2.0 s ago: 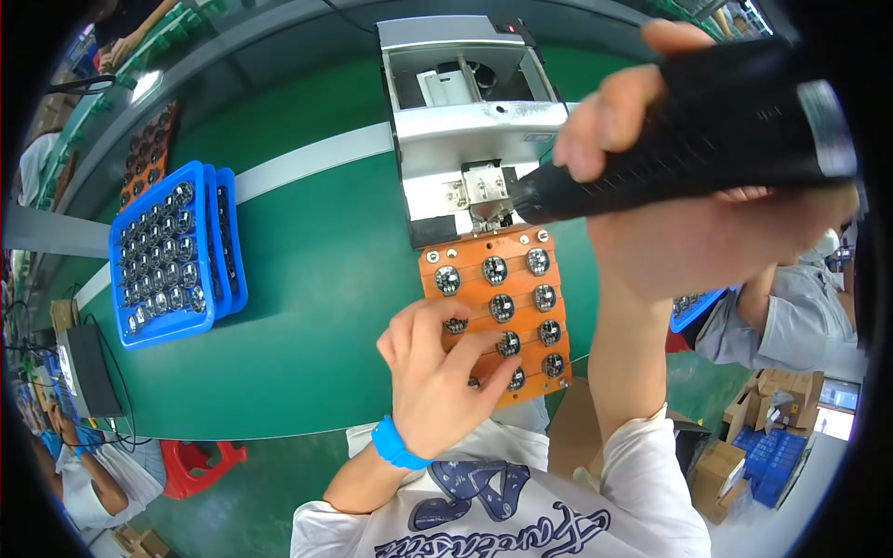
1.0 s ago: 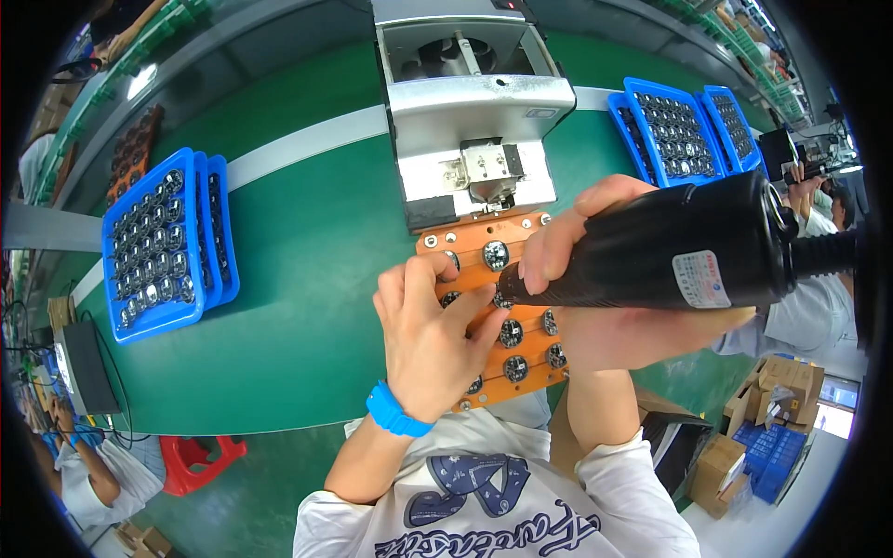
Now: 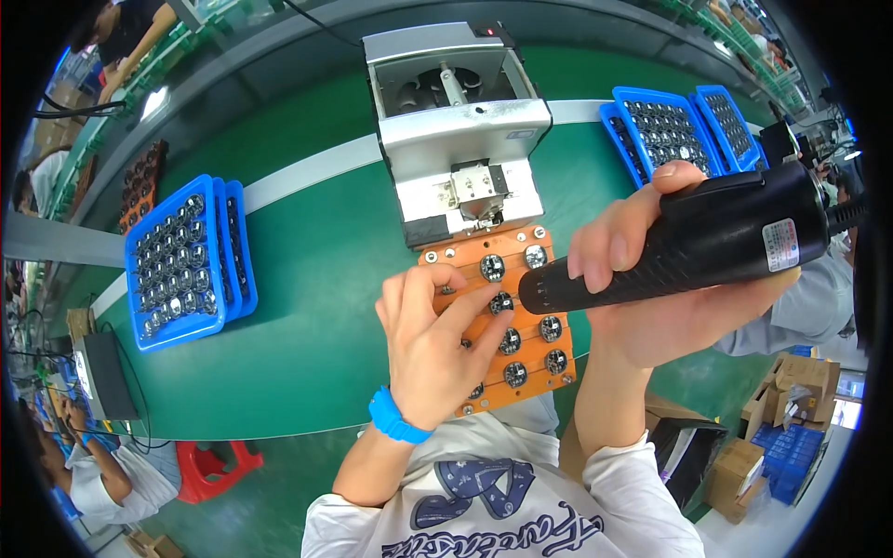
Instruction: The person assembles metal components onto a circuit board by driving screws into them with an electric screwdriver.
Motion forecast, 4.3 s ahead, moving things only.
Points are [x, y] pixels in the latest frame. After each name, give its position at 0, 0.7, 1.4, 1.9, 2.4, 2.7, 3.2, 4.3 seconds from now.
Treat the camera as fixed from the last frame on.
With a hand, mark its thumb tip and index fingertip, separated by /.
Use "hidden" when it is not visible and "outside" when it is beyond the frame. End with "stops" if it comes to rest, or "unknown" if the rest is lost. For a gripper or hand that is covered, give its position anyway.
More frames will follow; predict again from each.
black electric screwdriver: [677, 244] [722, 150] [497, 30] [599, 183] [509, 204] [543, 185] [752, 158] [648, 255]
left hand: [497, 321]/[490, 296] [408, 189]/[406, 153] [455, 316]/[454, 298] [480, 328]/[470, 295] [467, 328]/[459, 312] [469, 327]/[458, 313] [433, 193]/[415, 191] [420, 334]/[408, 297]
right hand: [796, 278]/[668, 157] [833, 221]/[686, 43] [421, 109]/[439, 65] [508, 245]/[530, 163] [468, 253]/[472, 225] [480, 252]/[499, 195] [759, 115]/[723, 56] [562, 241]/[594, 197]

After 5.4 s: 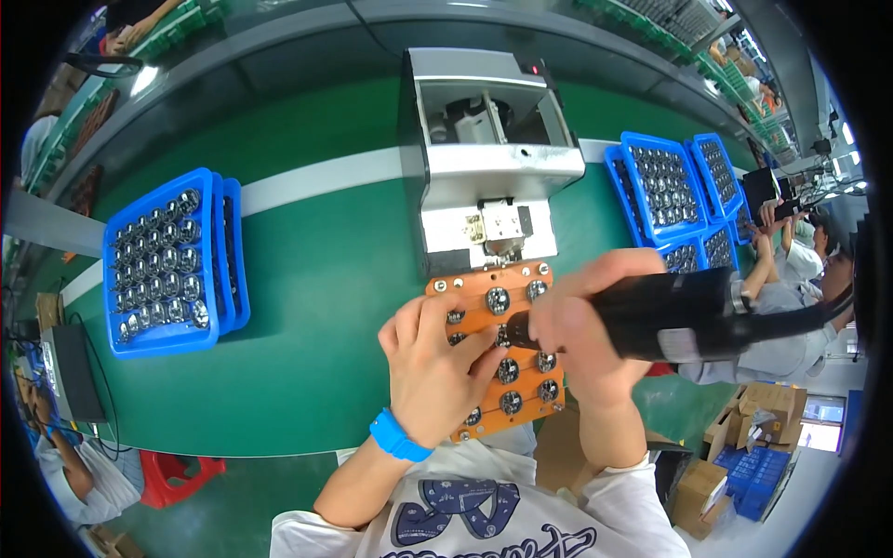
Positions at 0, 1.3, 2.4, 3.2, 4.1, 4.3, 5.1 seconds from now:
black electric screwdriver: [635, 318] [652, 339] [672, 199] [648, 412] [636, 412] [673, 314] [642, 446]
left hand: [492, 355]/[488, 335] [492, 360]/[492, 338] [496, 361]/[493, 334] [492, 392]/[501, 369] [494, 390]/[499, 371] [497, 392]/[502, 369] [491, 427]/[496, 395]
right hand: [570, 298]/[608, 269] [599, 315]/[640, 285] [639, 205]/[657, 101] [622, 394]/[667, 358] [592, 398]/[640, 378] [696, 297]/[721, 221] [629, 437]/[674, 404]

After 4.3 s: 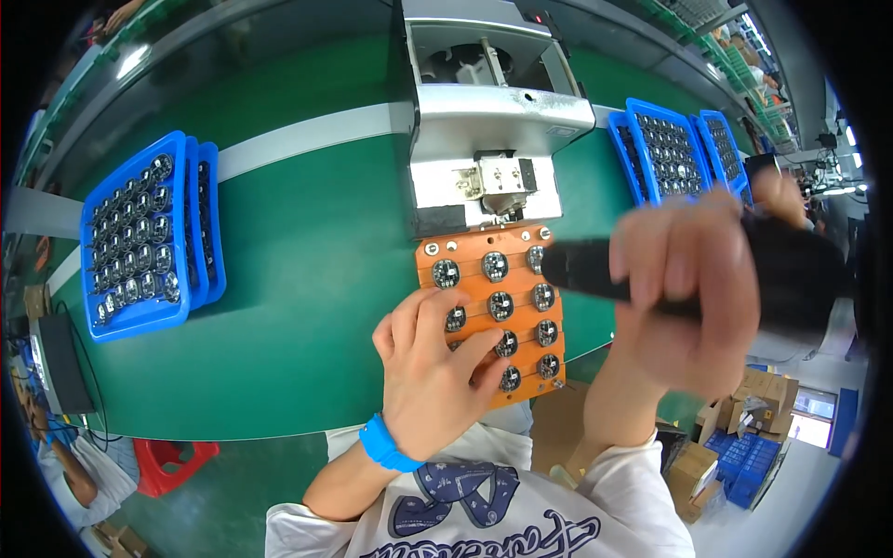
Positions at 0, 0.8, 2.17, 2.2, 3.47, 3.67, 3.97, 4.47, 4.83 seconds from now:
black electric screwdriver: [698, 272] [657, 427] [698, 354] [698, 319] [636, 434] [637, 433] [640, 416] [665, 90] [721, 269]
left hand: [492, 367]/[498, 342] [486, 406]/[492, 370] [496, 394]/[493, 381] [497, 396]/[495, 383] [496, 396]/[505, 374] [496, 395]/[506, 372] [499, 394]/[501, 373] [497, 393]/[483, 369] [505, 350]/[502, 317]
right hand: [724, 251]/[744, 170] [644, 417]/[692, 380] [645, 329]/[689, 278] [678, 286]/[720, 210] [600, 414]/[649, 396] [587, 415]/[639, 406] [585, 412]/[636, 385] [571, 104]/[555, 62] [724, 242]/[749, 174]

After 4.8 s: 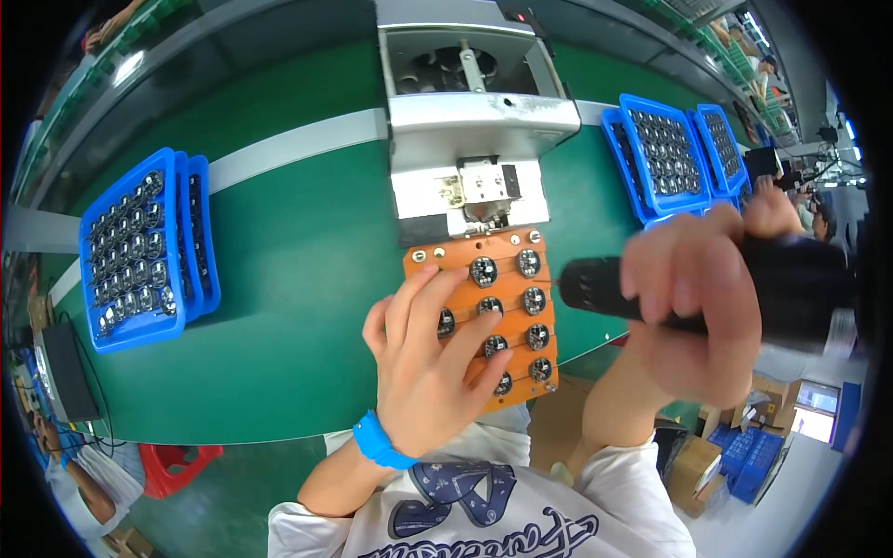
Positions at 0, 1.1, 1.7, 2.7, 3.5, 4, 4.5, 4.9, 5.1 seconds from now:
black electric screwdriver: [712, 290] [678, 355] [670, 355] [688, 159] [632, 102] [683, 157] [686, 155] [732, 180] [755, 106]
left hand: [495, 357]/[490, 325] [509, 361]/[511, 335] [513, 363]/[518, 339] [526, 365]/[522, 339] [512, 369]/[506, 337] [512, 370]/[508, 335] [511, 370]/[501, 335] [506, 369]/[498, 336] [501, 367]/[492, 337]
right hand: [715, 262]/[747, 186] [642, 333]/[688, 316] [634, 335]/[675, 306] [591, 140]/[595, 108] [526, 87]/[550, 43] [626, 127]/[630, 66] [626, 116]/[629, 54] [750, 94]/[736, 24] unknown

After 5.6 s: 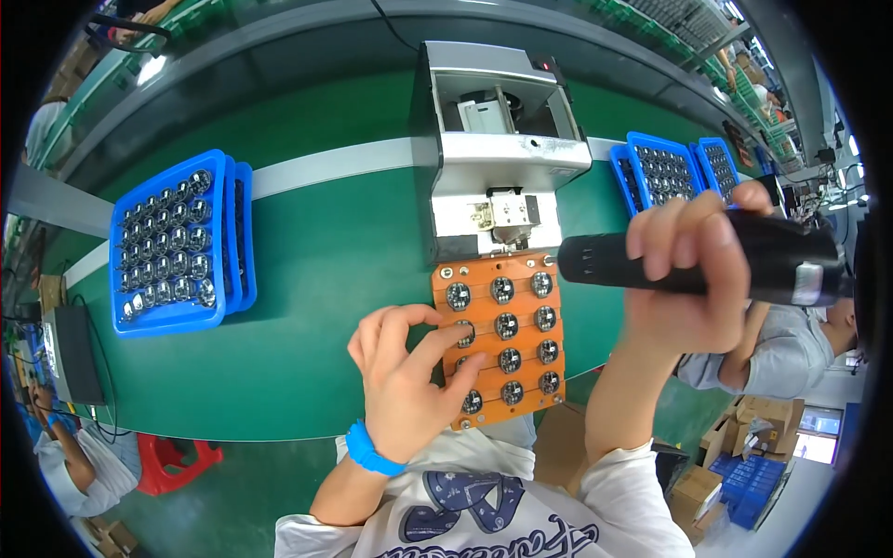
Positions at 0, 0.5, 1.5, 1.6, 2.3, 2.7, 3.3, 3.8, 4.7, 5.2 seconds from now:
black electric screwdriver: [700, 261] [657, 313] [714, 120] [754, 176] [655, 187] [696, 414] [677, 381] [669, 380] [697, 183] [698, 202]
left hand: [472, 362]/[464, 336] [446, 353]/[444, 335] [428, 352]/[429, 338] [427, 349]/[429, 336] [442, 355]/[444, 338] [502, 399]/[508, 366] [519, 390]/[530, 361] [531, 384]/[544, 356] [532, 377]/[534, 354] [509, 380]/[509, 356]
right hand: [725, 231]/[742, 178] [644, 294]/[670, 242] [747, 85]/[750, 78] [798, 146]/[798, 117] [600, 173]/[618, 137] [699, 403]/[734, 371] [665, 359]/[695, 328] [648, 354]/[682, 330] [651, 147]/[664, 97] [644, 167]/[656, 110]

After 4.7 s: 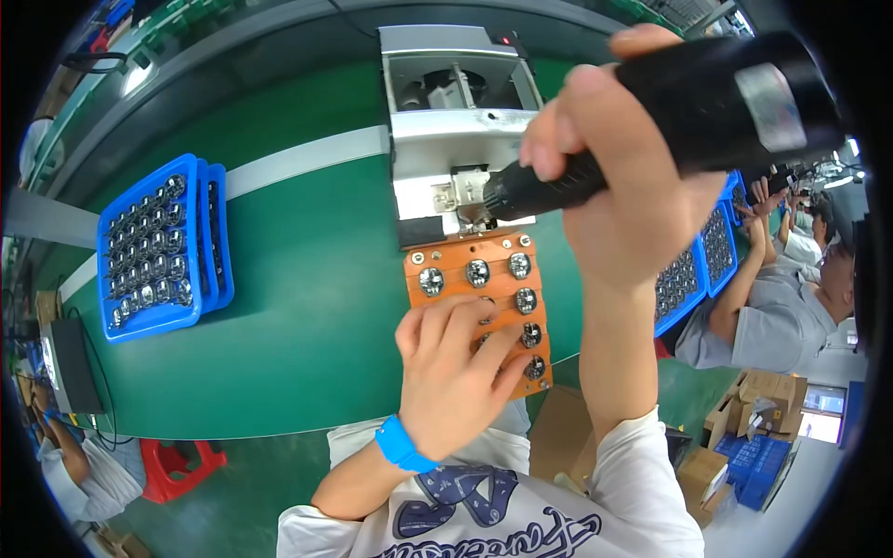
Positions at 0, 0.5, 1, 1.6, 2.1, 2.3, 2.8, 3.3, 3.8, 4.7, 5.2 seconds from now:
black electric screwdriver: [659, 133] [660, 151] [623, 123] [633, 131] [626, 160] [627, 160] [649, 144] [597, 102] [589, 70] [669, 404] [666, 396]
left hand: [514, 361]/[512, 336] [488, 364]/[485, 339] [480, 363]/[478, 343] [481, 363]/[478, 342] [484, 360]/[481, 338] [479, 360]/[476, 339] [476, 358]/[473, 337] [469, 357]/[465, 335] [470, 358]/[468, 333] [520, 390]/[532, 357] [512, 390]/[526, 357]
right hand: [599, 96]/[612, 46] [589, 117]/[601, 58] [539, 101]/[563, 52] [535, 104]/[563, 59] [541, 126]/[581, 83] [541, 130]/[578, 86] [574, 105]/[594, 41] [507, 105]/[524, 67] [501, 62]/[525, 29] [650, 379]/[684, 346] [650, 371]/[683, 338]

